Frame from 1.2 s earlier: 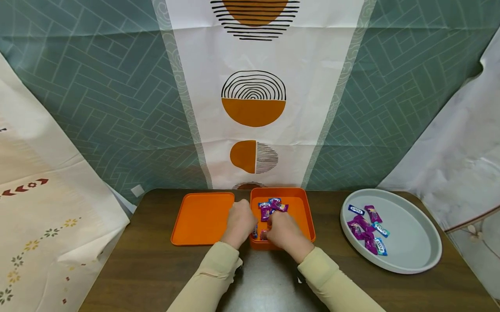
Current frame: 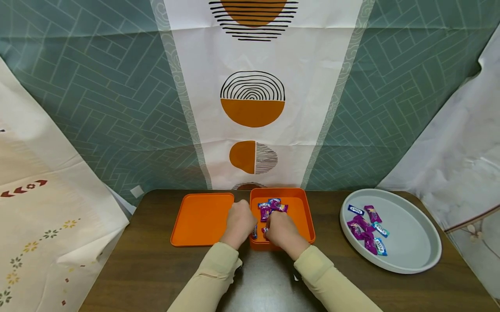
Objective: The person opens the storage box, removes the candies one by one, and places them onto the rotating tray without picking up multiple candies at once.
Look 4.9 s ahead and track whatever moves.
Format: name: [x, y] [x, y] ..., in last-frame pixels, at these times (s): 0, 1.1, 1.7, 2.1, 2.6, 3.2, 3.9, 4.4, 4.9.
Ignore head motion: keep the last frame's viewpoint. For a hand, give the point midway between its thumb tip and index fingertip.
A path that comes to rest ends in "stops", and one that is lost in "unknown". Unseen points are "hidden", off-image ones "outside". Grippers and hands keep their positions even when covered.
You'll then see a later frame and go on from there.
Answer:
pink and white wrapped candy: [266, 231] [301, 210] [344, 203] [378, 214] [389, 232] [395, 257] stops
right hand: [264, 233] [298, 214] [342, 207] [376, 219] [391, 238] [388, 242] [339, 209] [270, 220] [252, 231]

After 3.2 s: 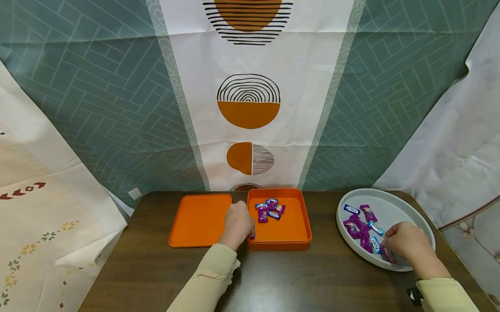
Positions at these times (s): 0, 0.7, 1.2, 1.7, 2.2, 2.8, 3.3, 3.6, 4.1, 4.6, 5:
light blue wrapped candy: [252, 233] [252, 233] [252, 233] [251, 230] [252, 229] [252, 231] [255, 225] [261, 220] [294, 201] [341, 191] [352, 204]
right hand: [383, 240] [334, 208] [267, 220] [250, 232] [251, 233] [251, 233] [252, 229] [255, 221] [289, 200] [336, 190] [350, 205]

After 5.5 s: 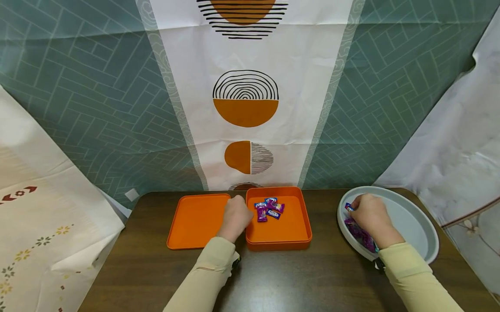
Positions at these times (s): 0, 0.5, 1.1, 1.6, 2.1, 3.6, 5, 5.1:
dark blue wrapped candy: [273, 214] [273, 214] [273, 214] [273, 214] hidden [271, 217] [279, 213] [284, 209]
right hand: [349, 213] [348, 212] [328, 190] [272, 204] [261, 218] [270, 223] [279, 219] [283, 215]

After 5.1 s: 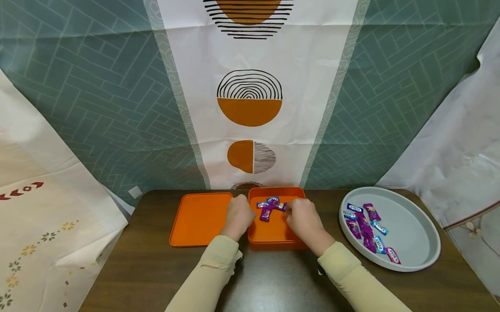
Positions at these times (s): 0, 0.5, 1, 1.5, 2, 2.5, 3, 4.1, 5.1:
dark blue wrapped candy: [286, 208] [327, 187] [364, 188] [359, 199] [356, 201] stops
right hand: [285, 214] [327, 189] [363, 191] [359, 200] [357, 201] [353, 193] [318, 179] [268, 199] [278, 218]

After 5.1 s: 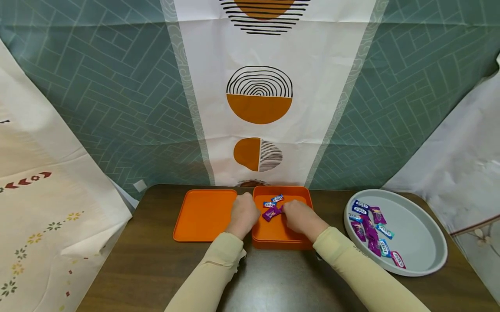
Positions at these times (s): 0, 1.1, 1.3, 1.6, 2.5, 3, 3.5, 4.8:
purple wrapped candy: [282, 209] [294, 211] [302, 203] [322, 191] [384, 190] [389, 205] [388, 208] [390, 212]
right hand: [283, 218] [294, 216] [302, 207] [321, 196] [382, 197] [389, 211] [390, 214] [284, 200]

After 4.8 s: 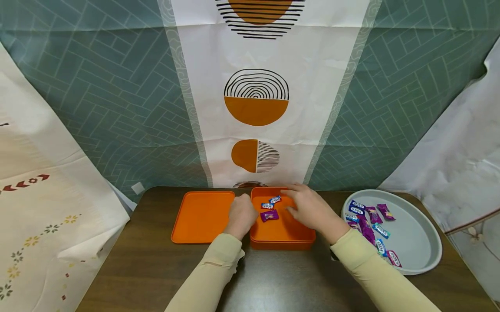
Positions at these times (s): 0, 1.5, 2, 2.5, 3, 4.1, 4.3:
purple wrapped candy: [270, 216] [267, 219] [268, 223] [275, 224] [290, 214] [351, 197] [362, 194]
right hand: [281, 200] [261, 223] [266, 226] [270, 227] [284, 217] [345, 197] [358, 196]

